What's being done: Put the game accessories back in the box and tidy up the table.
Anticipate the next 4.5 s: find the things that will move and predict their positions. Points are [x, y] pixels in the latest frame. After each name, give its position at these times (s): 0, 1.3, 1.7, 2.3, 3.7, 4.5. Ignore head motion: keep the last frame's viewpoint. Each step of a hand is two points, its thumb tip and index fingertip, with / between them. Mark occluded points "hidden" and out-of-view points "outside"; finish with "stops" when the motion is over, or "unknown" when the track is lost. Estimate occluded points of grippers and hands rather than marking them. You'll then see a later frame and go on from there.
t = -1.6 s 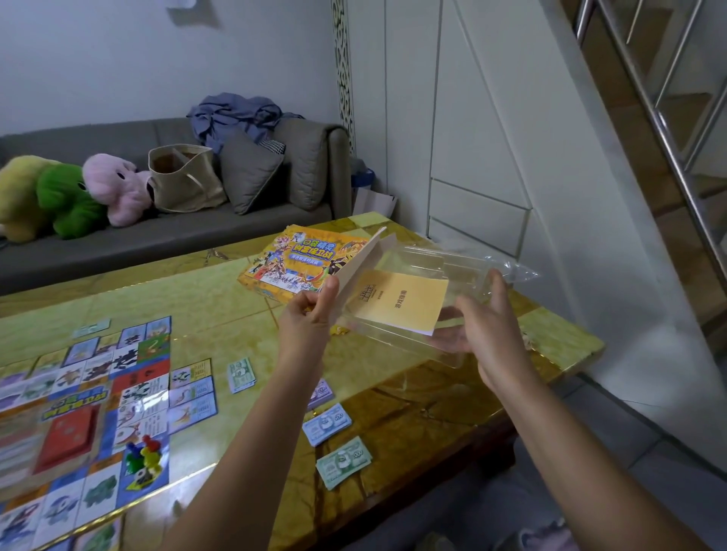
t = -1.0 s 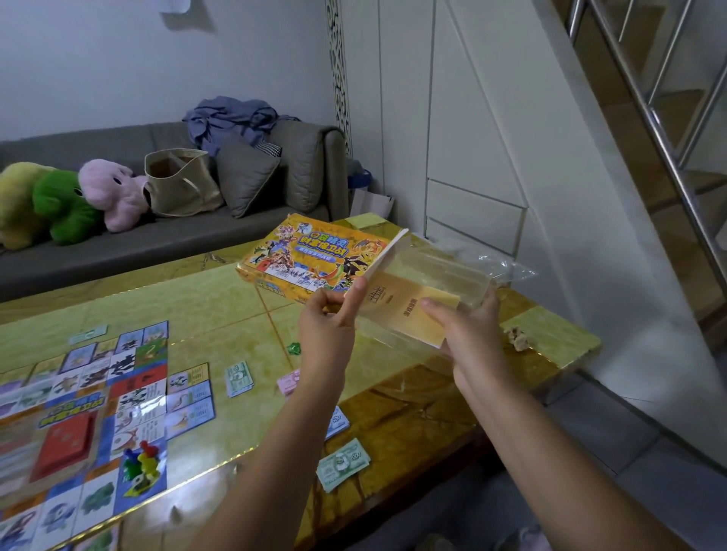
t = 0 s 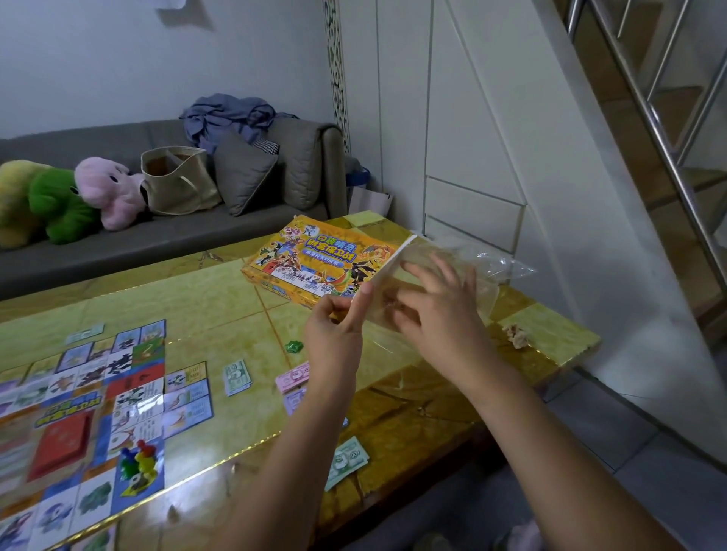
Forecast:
orange game box: [320, 261] [306, 246] [306, 241] [309, 258] [370, 266] [359, 294]
clear plastic tray: [432, 290] [413, 295] [404, 298] [407, 304] [381, 311] [371, 305]
yellow paper booklet: [392, 298] [399, 291] [398, 297] [401, 310] [387, 307] [365, 303]
left hand: [364, 281]/[355, 314] [339, 279]/[346, 300] [331, 279]/[339, 296] [277, 269]/[240, 271] [343, 256]/[358, 259] [347, 297]/[329, 288]
right hand: [389, 315]/[390, 302] [410, 285]/[474, 240] [409, 288]/[457, 234] [392, 285]/[439, 233] [413, 263]/[419, 262] [393, 277]/[392, 274]

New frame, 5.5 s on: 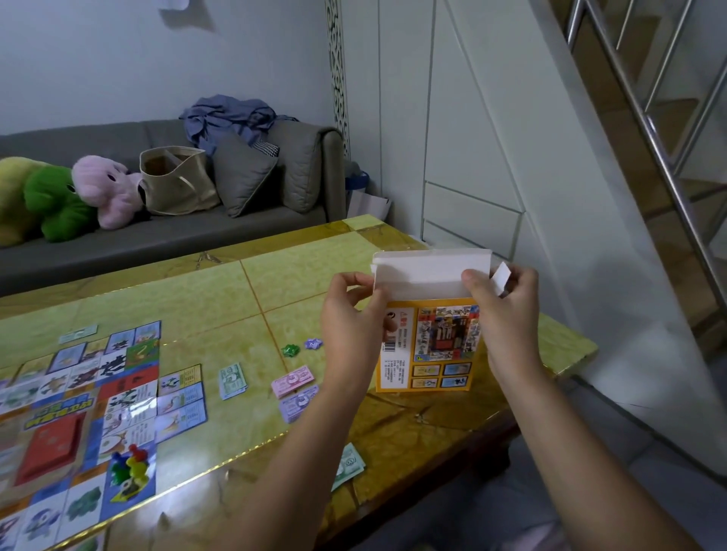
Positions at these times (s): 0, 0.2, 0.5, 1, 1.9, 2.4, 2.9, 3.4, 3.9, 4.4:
left hand: [378, 283]/[372, 283] [387, 276]/[385, 273] [390, 273]/[391, 274] [396, 275]/[407, 252] [395, 285]/[404, 271] [405, 294]/[411, 276] [406, 293]/[413, 272] [413, 290]/[426, 263] [416, 286]/[427, 266] [415, 294]/[426, 271]
right hand: [470, 270]/[490, 266] [460, 266]/[470, 268] [457, 269]/[458, 251] [464, 275]/[460, 259] [462, 285]/[447, 272] [469, 277]/[450, 267] [471, 288]/[459, 277] [477, 277]/[473, 275] [472, 295]/[484, 281] [462, 299]/[456, 285]

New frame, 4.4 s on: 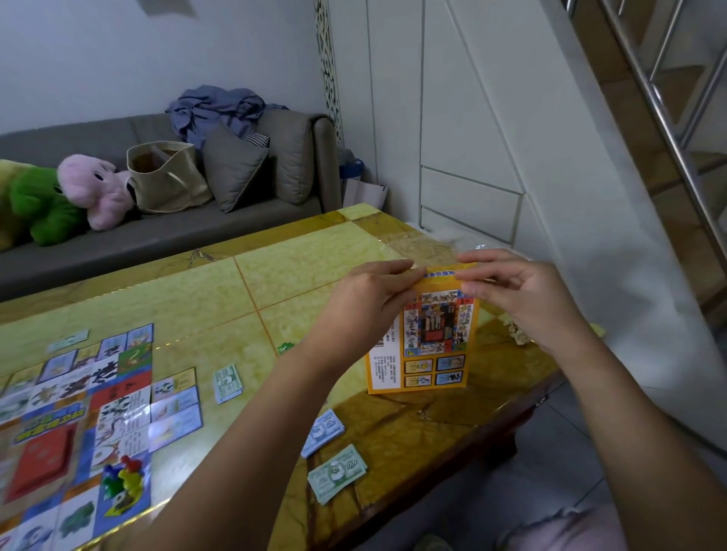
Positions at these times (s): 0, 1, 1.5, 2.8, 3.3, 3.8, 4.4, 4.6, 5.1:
orange game box: [424, 331] [403, 280] [408, 269] [491, 317] [538, 314] stops
clear plastic bag: [449, 250] [449, 250] [449, 250] [449, 250] [449, 250] [449, 250] [449, 250] [456, 244] [388, 183]
crumpled beige paper wad: [517, 331] hidden hidden [584, 292] hidden hidden hidden hidden hidden
left hand: [412, 287]/[424, 262] [342, 325]/[350, 277] [377, 315]/[360, 302] [461, 344]/[472, 345] [522, 344]/[500, 362] [454, 321]/[437, 322] [388, 326]/[389, 318] [391, 322]/[387, 318] [385, 222]/[391, 241]
right hand: [462, 290]/[455, 275] [493, 239]/[442, 251] [459, 286]/[455, 249] [564, 298]/[558, 298] [595, 306]/[574, 300] [581, 270]/[559, 268] [442, 302]/[457, 286] [451, 290]/[452, 288] [422, 237]/[425, 246]

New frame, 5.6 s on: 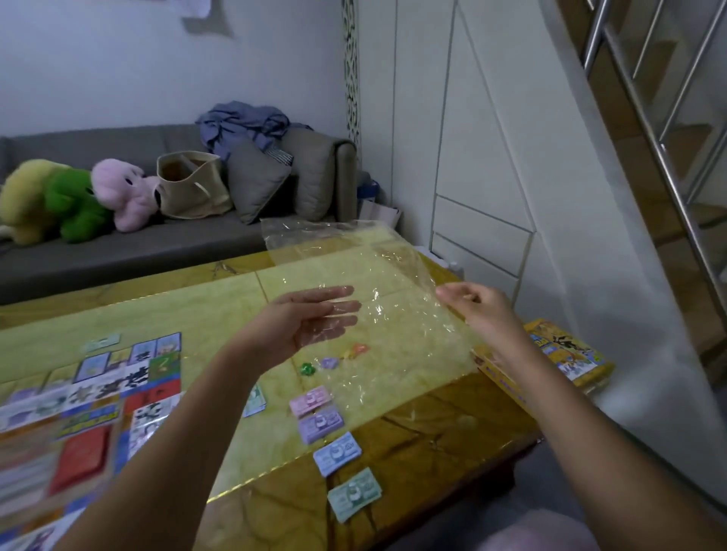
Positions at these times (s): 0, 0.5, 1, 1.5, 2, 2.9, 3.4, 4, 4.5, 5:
clear plastic bag: [369, 307] [254, 291] [143, 410] outside outside hidden hidden outside outside hidden
crumpled beige paper wad: hidden [366, 301] [300, 310] [64, 326] outside hidden hidden hidden hidden hidden
left hand: [332, 310]/[353, 294] [196, 328]/[211, 341] [18, 378]/[4, 390] outside outside unknown
right hand: [437, 287]/[441, 288] [334, 307]/[313, 259] [248, 348]/[252, 336] outside/[9, 361] outside unknown

